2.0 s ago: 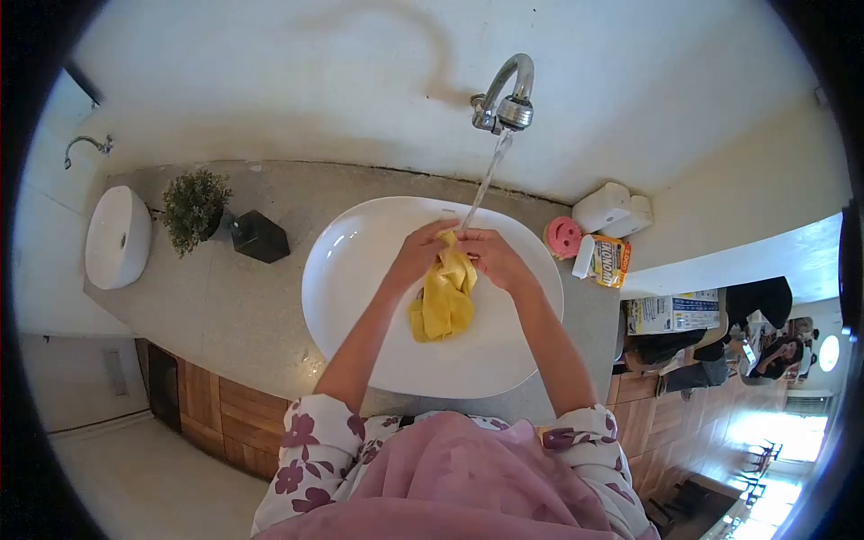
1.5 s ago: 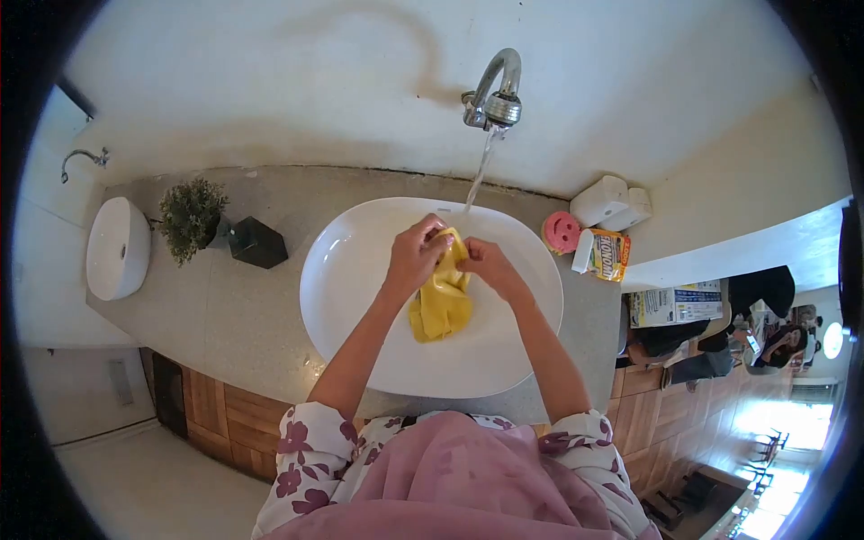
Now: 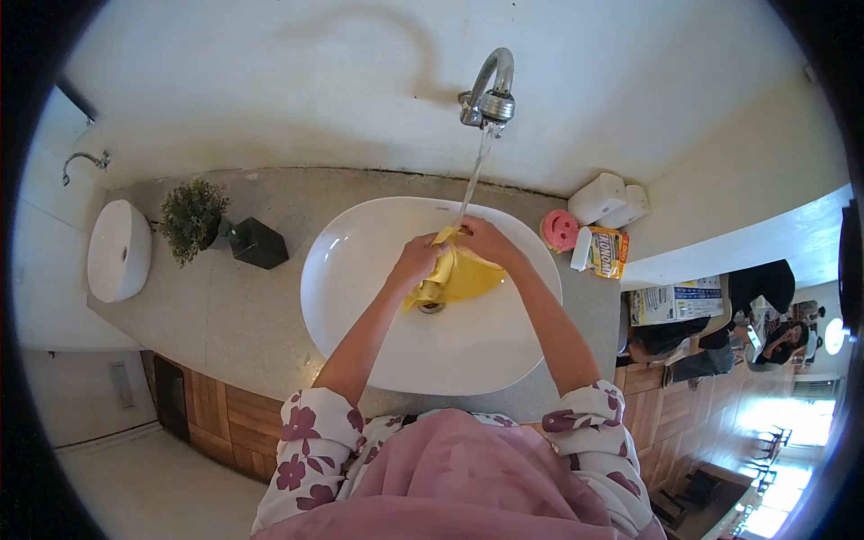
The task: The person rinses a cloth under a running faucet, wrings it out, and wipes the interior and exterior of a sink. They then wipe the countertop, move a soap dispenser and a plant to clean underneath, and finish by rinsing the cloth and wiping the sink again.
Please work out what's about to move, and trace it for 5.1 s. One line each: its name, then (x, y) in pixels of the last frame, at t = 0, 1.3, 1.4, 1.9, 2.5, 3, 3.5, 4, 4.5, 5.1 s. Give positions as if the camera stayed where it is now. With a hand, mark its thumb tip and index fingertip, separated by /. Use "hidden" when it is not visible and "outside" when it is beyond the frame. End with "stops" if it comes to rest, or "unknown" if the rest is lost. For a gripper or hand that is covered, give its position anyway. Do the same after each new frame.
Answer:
yellow cloth: (454, 274) (443, 255) (453, 259) (499, 281) (486, 281) (468, 265) (446, 258) (417, 244) (444, 252) (458, 284)
left hand: (446, 245)/(446, 245) (438, 241)/(439, 233) (453, 243)/(452, 232) (481, 261)/(478, 244) (448, 246)/(444, 237) (411, 223)/(429, 230) (390, 222)/(413, 224) (353, 220)/(374, 220) (379, 220)/(387, 224) (455, 251)/(450, 241)
right hand: (453, 237)/(453, 231) (486, 250)/(490, 243) (500, 256)/(504, 249) (559, 279)/(565, 273) (535, 264)/(542, 256) (516, 226)/(508, 228) (497, 218)/(489, 218) (475, 210)/(467, 209) (507, 227)/(498, 224) (504, 308)/(495, 297)

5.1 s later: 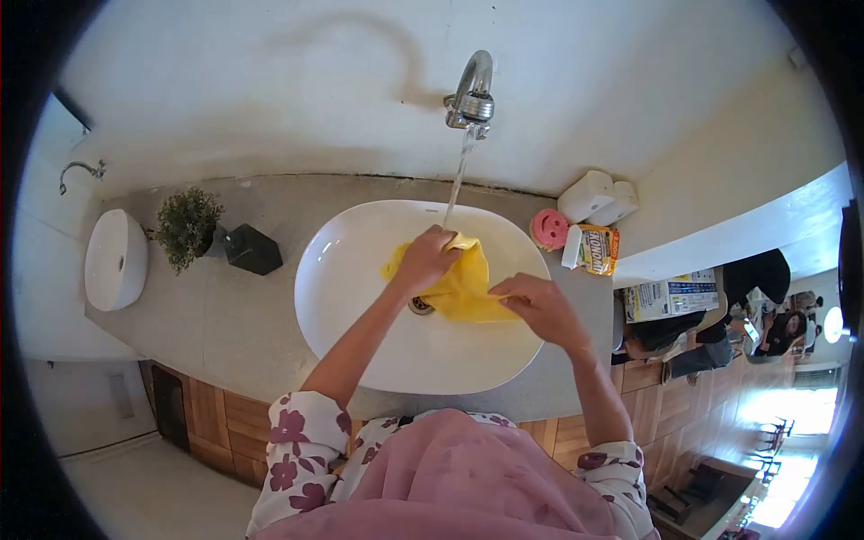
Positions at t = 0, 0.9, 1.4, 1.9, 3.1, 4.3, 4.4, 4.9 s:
yellow cloth: (462, 281) (479, 259) (477, 238) (455, 264) (449, 289) (435, 311) (436, 312) (446, 327)
left hand: (458, 251)/(453, 242) (448, 235)/(455, 218) (472, 232)/(471, 211) (471, 290)/(459, 248) (463, 318)/(457, 296) (455, 323)/(449, 320) (454, 321)/(449, 319) (456, 337)/(441, 332)
right hand: (506, 299)/(496, 289) (540, 252)/(539, 244) (475, 246)/(493, 209) (467, 251)/(472, 232) (450, 277)/(451, 271) (421, 288)/(428, 284) (424, 290)/(429, 286) (436, 291)/(441, 283)

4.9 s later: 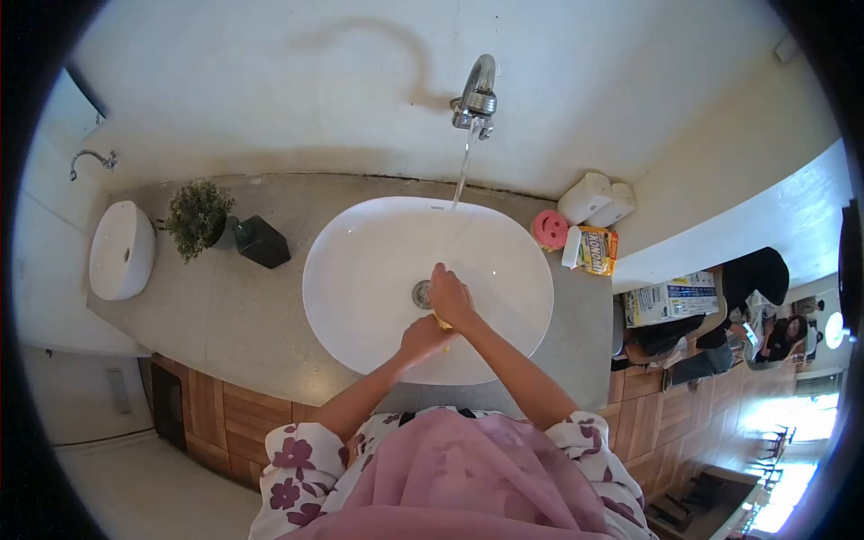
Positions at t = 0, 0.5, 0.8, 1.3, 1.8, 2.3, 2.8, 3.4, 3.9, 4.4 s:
yellow cloth: (444, 324) (449, 310) (429, 308) (420, 313) (440, 322) (444, 319) (436, 296) (339, 303) (512, 317) (394, 374)
left hand: (454, 334)/(438, 329) (445, 321)/(460, 336) (445, 321)/(440, 329) (436, 322)/(425, 328) (440, 322)/(428, 316) (442, 336)/(430, 318) (393, 336)/(386, 317) (322, 333)/(308, 315) (315, 326)/(310, 315) (317, 329)/(308, 317)
right hand: (434, 287)/(439, 279) (480, 258)/(433, 254) (414, 282)/(413, 279) (410, 284)/(414, 281) (438, 276)/(444, 269) (448, 290)/(457, 283) (437, 305)/(450, 265) (347, 317)/(342, 294) (518, 324)/(506, 309) (411, 384)/(388, 366)

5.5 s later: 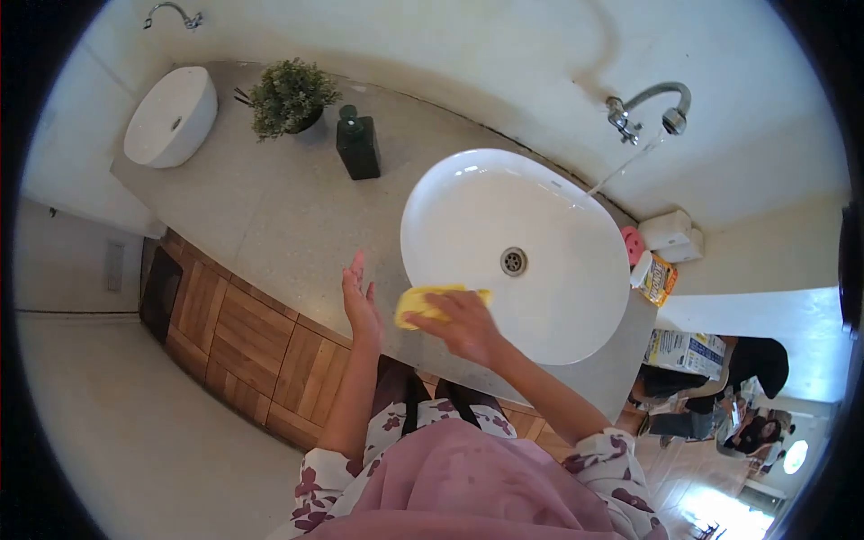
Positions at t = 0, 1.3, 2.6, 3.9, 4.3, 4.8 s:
yellow cloth: (427, 304) (498, 159) (419, 210) (458, 290) (583, 316) (596, 262)
left hand: (343, 269)/(358, 253) (336, 296)/(352, 284) (414, 276)/(406, 258) (416, 230)/(402, 216) (417, 240)/(408, 217) (416, 238)/(406, 217)
right hand: (440, 328)/(415, 312) (498, 170)/(505, 146) (427, 227)/(419, 197) (469, 294)/(448, 279) (583, 326)/(566, 317) (593, 273)/(582, 255)

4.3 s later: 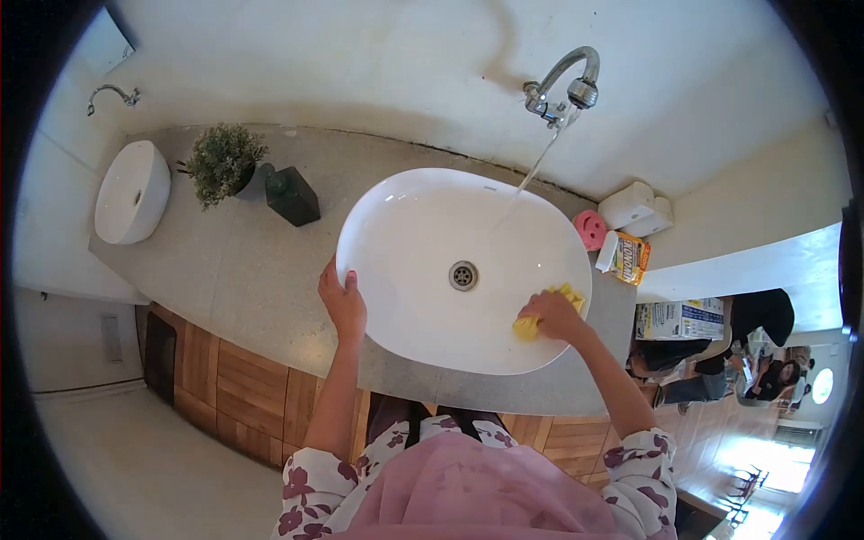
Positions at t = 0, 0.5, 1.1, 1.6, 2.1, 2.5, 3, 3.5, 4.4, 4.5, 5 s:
yellow cloth: (540, 316) (545, 258) (443, 339) (446, 281) (428, 285) (386, 309) (430, 271) (399, 318) (501, 311) (498, 290) (540, 235)
left hand: (351, 275)/(339, 255) (350, 274)/(338, 255) (350, 273)/(339, 255) (339, 266)/(331, 257) (338, 266)/(334, 255) (338, 266)/(335, 257) (310, 279)/(330, 259) (340, 267)/(329, 260) (351, 271)/(341, 264) stops
right hand: (542, 326)/(523, 320) (544, 270)/(528, 254) (447, 344)/(450, 327) (457, 258)/(448, 253) (422, 288)/(438, 258) (404, 324)/(377, 310) (429, 275)/(433, 242) (419, 330)/(388, 325) (505, 325)/(481, 313) (497, 301)/(476, 287) (543, 249)/(528, 223)

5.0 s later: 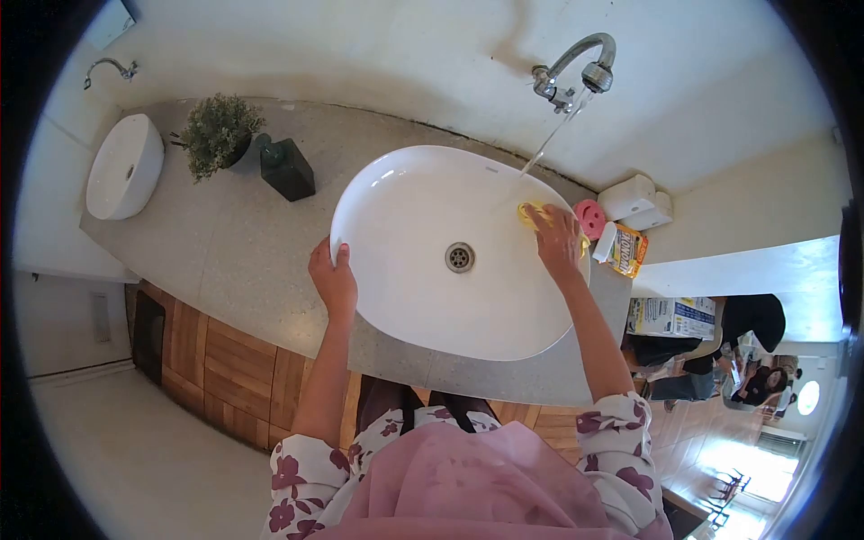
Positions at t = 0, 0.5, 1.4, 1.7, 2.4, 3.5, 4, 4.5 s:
yellow cloth: (540, 219) (457, 301) (478, 310) (516, 263) (375, 233) (462, 279) (433, 306) (542, 222)
right hand: (542, 233)/(528, 206) (457, 311)/(464, 278) (488, 316)/(461, 300) (519, 271)/(514, 240) (382, 248)/(369, 216) (473, 290)/(461, 263) (440, 324)/(426, 298) (543, 233)/(533, 225)

